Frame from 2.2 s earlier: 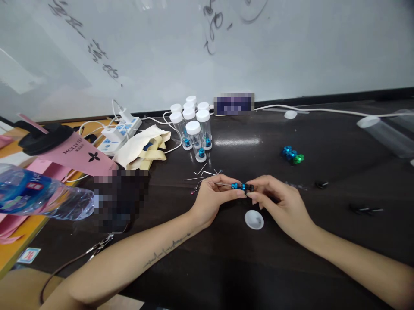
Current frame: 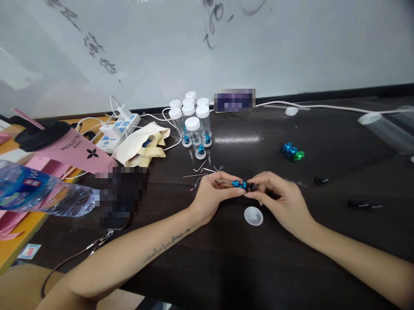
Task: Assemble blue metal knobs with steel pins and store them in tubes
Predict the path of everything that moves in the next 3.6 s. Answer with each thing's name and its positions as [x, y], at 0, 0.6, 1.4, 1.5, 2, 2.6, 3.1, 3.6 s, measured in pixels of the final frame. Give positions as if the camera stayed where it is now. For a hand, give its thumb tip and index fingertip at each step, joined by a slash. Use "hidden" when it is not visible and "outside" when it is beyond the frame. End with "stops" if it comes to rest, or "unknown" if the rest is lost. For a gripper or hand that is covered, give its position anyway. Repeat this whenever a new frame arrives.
right hand: [247, 192]/[249, 187] [249, 187]/[252, 198] [247, 189]/[247, 185] stops

